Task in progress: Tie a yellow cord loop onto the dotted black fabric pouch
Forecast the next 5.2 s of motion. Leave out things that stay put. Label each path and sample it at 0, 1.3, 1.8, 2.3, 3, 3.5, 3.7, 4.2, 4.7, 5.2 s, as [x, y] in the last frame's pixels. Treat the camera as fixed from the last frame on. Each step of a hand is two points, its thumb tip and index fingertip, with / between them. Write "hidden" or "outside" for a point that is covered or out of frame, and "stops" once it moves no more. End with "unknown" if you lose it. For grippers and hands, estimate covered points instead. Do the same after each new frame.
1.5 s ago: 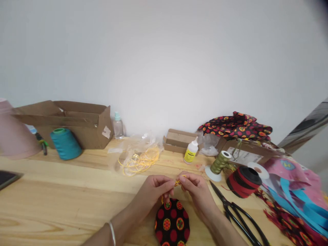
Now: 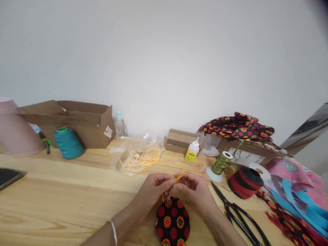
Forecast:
left hand: [175, 180]/[175, 190] [175, 184]/[177, 189] [176, 186]/[180, 186] [176, 188]/[178, 193] [175, 188]/[178, 194] [176, 189]/[179, 192] [174, 189]/[178, 193] [175, 186]/[179, 188] [176, 193]/[180, 195] [176, 189]/[178, 199]
right hand: [176, 184]/[174, 178] [177, 182]/[176, 186] [178, 183]/[177, 187] [176, 187]/[176, 189] [177, 185]/[176, 189] [176, 184]/[176, 189] [176, 184]/[177, 190] [177, 184]/[179, 189] [178, 185]/[179, 190] [178, 187]/[178, 192]

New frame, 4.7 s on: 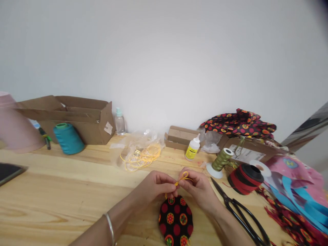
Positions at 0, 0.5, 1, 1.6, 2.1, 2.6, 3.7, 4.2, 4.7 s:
dotted black fabric pouch: [176, 219] [176, 220] [172, 215] [173, 214] [171, 212] [171, 212] [169, 208] [166, 204] [168, 205]
yellow cord loop: [179, 180] [179, 181] [178, 180] [179, 177] [181, 176] [178, 174] [178, 176] [173, 178] [178, 176]
left hand: [177, 188]/[181, 190] [177, 185]/[178, 194] [176, 180]/[175, 193] [179, 184]/[184, 183] [176, 181]/[178, 190] [173, 177]/[173, 188] [174, 179]/[178, 184] [171, 177]/[173, 186] [174, 178]/[175, 186]
right hand: [178, 181]/[179, 186] [178, 182]/[179, 187] [175, 183]/[174, 185] [177, 178]/[178, 183] [177, 178]/[176, 183] [179, 177]/[175, 177] [176, 180]/[176, 184] [177, 181]/[175, 184] [182, 175]/[180, 179]

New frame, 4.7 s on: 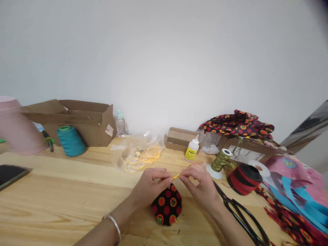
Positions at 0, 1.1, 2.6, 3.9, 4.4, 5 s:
dotted black fabric pouch: [167, 205] [171, 211] [167, 205] [168, 208] [165, 204] [170, 208]
yellow cord loop: [177, 176] [179, 182] [174, 178] [174, 173] [171, 171] [178, 181]
left hand: [173, 178]/[175, 187] [175, 184]/[175, 194] [174, 180]/[175, 188] [170, 175]/[167, 184] [168, 171]/[167, 181] [174, 179]/[176, 189]
right hand: [181, 175]/[179, 179] [176, 181]/[175, 184] [175, 180]/[173, 179] [177, 177]/[175, 169] [173, 183]/[171, 185] [176, 175]/[175, 181]

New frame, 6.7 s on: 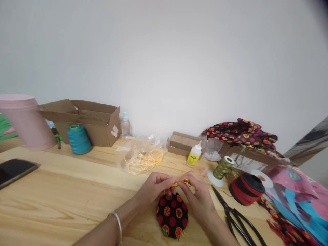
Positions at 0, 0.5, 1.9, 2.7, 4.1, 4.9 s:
dotted black fabric pouch: [172, 215] [172, 217] [169, 211] [160, 187] [161, 177] [158, 180]
yellow cord loop: [180, 182] [180, 183] [177, 181] [168, 162] [173, 157] [173, 165]
left hand: [176, 180]/[177, 193] [176, 184]/[178, 191] [173, 182]/[171, 193] [165, 161]/[164, 173] [170, 159]/[171, 167] [168, 165]/[169, 175]
right hand: [180, 182]/[179, 187] [179, 184]/[178, 188] [183, 183]/[182, 183] [171, 171]/[168, 173] [173, 161]/[171, 164] [171, 159]/[171, 165]

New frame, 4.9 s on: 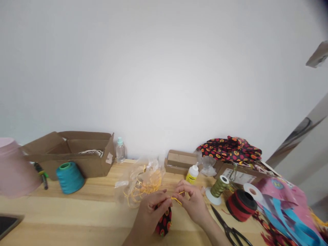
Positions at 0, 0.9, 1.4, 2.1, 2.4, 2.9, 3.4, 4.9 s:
dotted black fabric pouch: [163, 220] [166, 221] [167, 223] [169, 224] [172, 230] [173, 232] [175, 232] [169, 228]
yellow cord loop: [175, 198] [176, 199] [176, 200] [174, 201] [173, 203] [178, 204] [177, 203] [166, 204]
left hand: [171, 199]/[173, 209] [170, 204]/[175, 206] [171, 202]/[173, 213] [170, 201]/[167, 216] [170, 202]/[167, 216] [174, 208]/[172, 222] [172, 204]/[171, 218] [167, 198]/[170, 206]
right hand: [173, 192]/[174, 198] [174, 201]/[175, 210] [176, 197]/[174, 201] [182, 204]/[178, 203] [179, 203]/[176, 205] [181, 198]/[177, 198] [174, 206]/[171, 210] [170, 201]/[170, 208]

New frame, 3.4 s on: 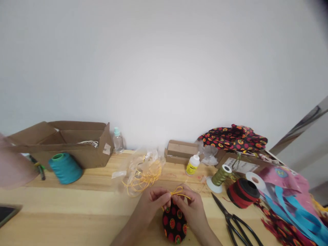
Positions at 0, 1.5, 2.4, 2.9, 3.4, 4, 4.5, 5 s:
dotted black fabric pouch: [175, 221] [168, 216] [167, 218] [166, 217] [161, 216] stops
yellow cord loop: [176, 193] [165, 194] [173, 191] [172, 191] [170, 187] [166, 191] [170, 191] [171, 189]
left hand: [171, 194]/[170, 208] [166, 188]/[169, 195] [168, 193]/[171, 203] [167, 194]/[172, 194] [164, 191]/[169, 192] [165, 191]/[170, 196] [165, 192]/[170, 197] [162, 194]/[167, 190]
right hand: [173, 195]/[171, 199] [169, 190]/[170, 198] [168, 186]/[169, 190] [168, 185]/[176, 194] [166, 188]/[173, 199] [167, 189]/[166, 193] [164, 185]/[171, 192] [168, 188]/[170, 189]

